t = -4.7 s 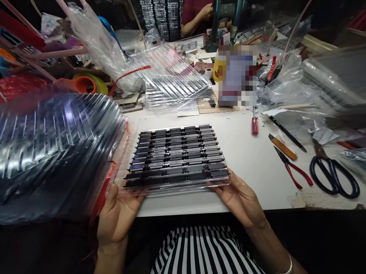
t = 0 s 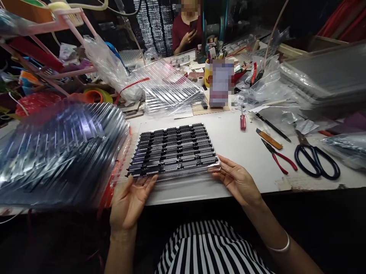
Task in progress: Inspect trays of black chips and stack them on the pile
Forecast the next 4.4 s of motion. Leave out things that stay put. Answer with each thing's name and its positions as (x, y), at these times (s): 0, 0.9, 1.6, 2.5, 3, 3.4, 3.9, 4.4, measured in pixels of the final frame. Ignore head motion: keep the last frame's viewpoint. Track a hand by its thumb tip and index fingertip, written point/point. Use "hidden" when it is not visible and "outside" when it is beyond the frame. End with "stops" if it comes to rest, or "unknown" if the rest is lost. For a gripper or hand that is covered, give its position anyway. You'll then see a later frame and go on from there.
clear tray of black chips: (173, 151) (167, 157) (166, 177) (181, 173) (173, 167) (166, 166) (170, 166) (175, 160)
left hand: (134, 177)/(137, 162) (143, 177)/(139, 174) (142, 204)/(132, 189) (167, 141)/(167, 129) (121, 176)/(122, 163) (122, 177)/(124, 165) (129, 174)/(128, 163) (124, 160)/(126, 149)
right hand: (221, 163)/(215, 155) (221, 168)/(223, 151) (218, 164)/(211, 154) (181, 251)/(163, 231) (223, 162)/(226, 144) (218, 149)/(222, 134) (212, 138)/(215, 124) (227, 153)/(219, 139)

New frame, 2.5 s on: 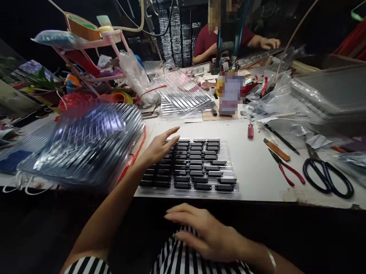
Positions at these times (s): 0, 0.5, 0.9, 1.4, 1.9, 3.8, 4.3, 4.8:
clear tray of black chips: (189, 166) (186, 163) (182, 162) (183, 163) (186, 158) (191, 157) stops
clear ribbed plastic tray lid: (89, 129) (89, 129) (89, 129) (89, 129) (89, 129) (90, 131) (103, 127) (154, 144)
left hand: (178, 139)/(179, 129) (136, 165)/(137, 155) (137, 166)/(138, 157) (142, 165)/(142, 155) (140, 152)/(142, 143) (119, 141)/(128, 138) (140, 148)/(137, 139) (123, 157)/(127, 149)
right hand: (182, 234)/(168, 215) (228, 164)/(231, 148) (224, 151)/(229, 138) (219, 142)/(222, 129) (233, 157)/(225, 143) (232, 176)/(230, 160) (195, 193)/(187, 184) (217, 149)/(213, 143)

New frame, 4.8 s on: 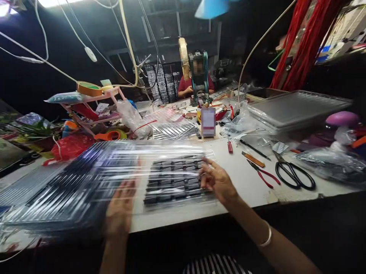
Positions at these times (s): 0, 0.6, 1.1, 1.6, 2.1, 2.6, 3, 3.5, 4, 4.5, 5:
clear ribbed plastic tray lid: (150, 171) (185, 175) (185, 176) (185, 177) (187, 175) (189, 175) (188, 174) (184, 174) stops
left hand: (121, 188)/(124, 180) (151, 176)/(151, 169) (163, 174)/(156, 165) (177, 176)/(174, 164) (187, 174)/(187, 162) (156, 177)/(156, 168) (170, 181)/(170, 171) (183, 184)/(181, 168) (184, 181)/(181, 167) (188, 180)/(182, 165) (200, 182)/(184, 161)
right hand: (200, 165)/(199, 161) (220, 165)/(220, 159) (203, 165)/(201, 157) (204, 169)/(202, 157) (204, 159)/(203, 151) (210, 157)/(208, 151) (207, 160)/(205, 152) (194, 170)/(193, 160) (189, 173)/(188, 161) (196, 160)/(195, 153) (198, 160)/(196, 153)

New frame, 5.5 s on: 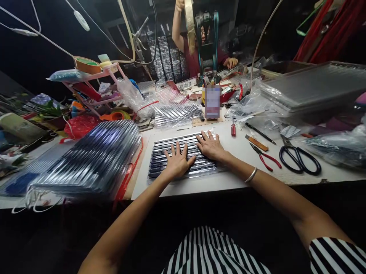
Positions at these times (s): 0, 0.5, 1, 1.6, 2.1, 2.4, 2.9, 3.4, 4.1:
clear tray of black chips: (183, 157) (183, 157) (204, 178) (209, 189) (201, 181) (180, 163) (185, 168) stops
clear ribbed plastic tray lid: (184, 155) (184, 155) (201, 176) (209, 189) (204, 179) (183, 162) (189, 167) stops
left hand: (195, 156)/(186, 144) (165, 154)/(163, 146) (176, 154)/(180, 144) (158, 185)/(170, 171) (149, 177)/(155, 166) (142, 146)/(146, 151) (155, 160)/(152, 152) (146, 172)/(150, 163) (147, 172)/(150, 163)
right hand: (196, 143)/(196, 136) (197, 150)/(197, 141) (252, 197)/(254, 180) (268, 204)/(259, 187) (262, 172)/(252, 162) (220, 145)/(223, 153) (213, 154)/(212, 147) (219, 156)/(222, 149) (216, 150)/(216, 145)

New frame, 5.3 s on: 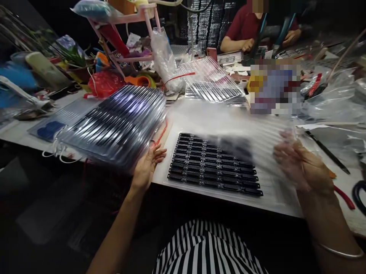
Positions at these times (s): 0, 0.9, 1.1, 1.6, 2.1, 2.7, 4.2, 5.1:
clear ribbed plastic tray lid: (234, 135) (246, 113) (241, 95) (230, 118) (220, 163) (218, 161) stops
left hand: (154, 149)/(161, 145) (174, 118)/(184, 120) (178, 125)/(180, 122) (168, 145)/(169, 138) (167, 167)/(167, 160) (207, 161)/(201, 140) stops
right hand: (291, 143)/(281, 136) (318, 127)/(322, 114) (328, 116)/(318, 104) (291, 156)/(284, 140) (282, 190)/(279, 170) (227, 165)/(228, 141) (243, 146)/(242, 135) (246, 149)/(244, 146)

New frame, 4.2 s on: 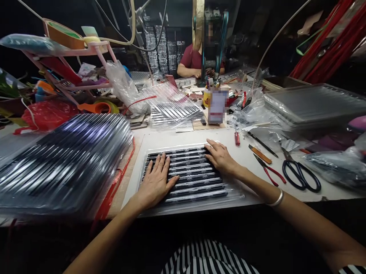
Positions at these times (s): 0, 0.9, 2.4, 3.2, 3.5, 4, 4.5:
left hand: (177, 175)/(169, 157) (178, 176)/(171, 157) (142, 182)/(145, 169) (141, 179)/(142, 165) (150, 177)/(148, 162) (163, 176)/(155, 160) unknown
right hand: (207, 154)/(204, 145) (210, 156)/(208, 154) (210, 151)/(211, 153) (235, 142)/(230, 138) (217, 157)/(214, 150) (200, 172)/(196, 154) (197, 151)/(196, 155)

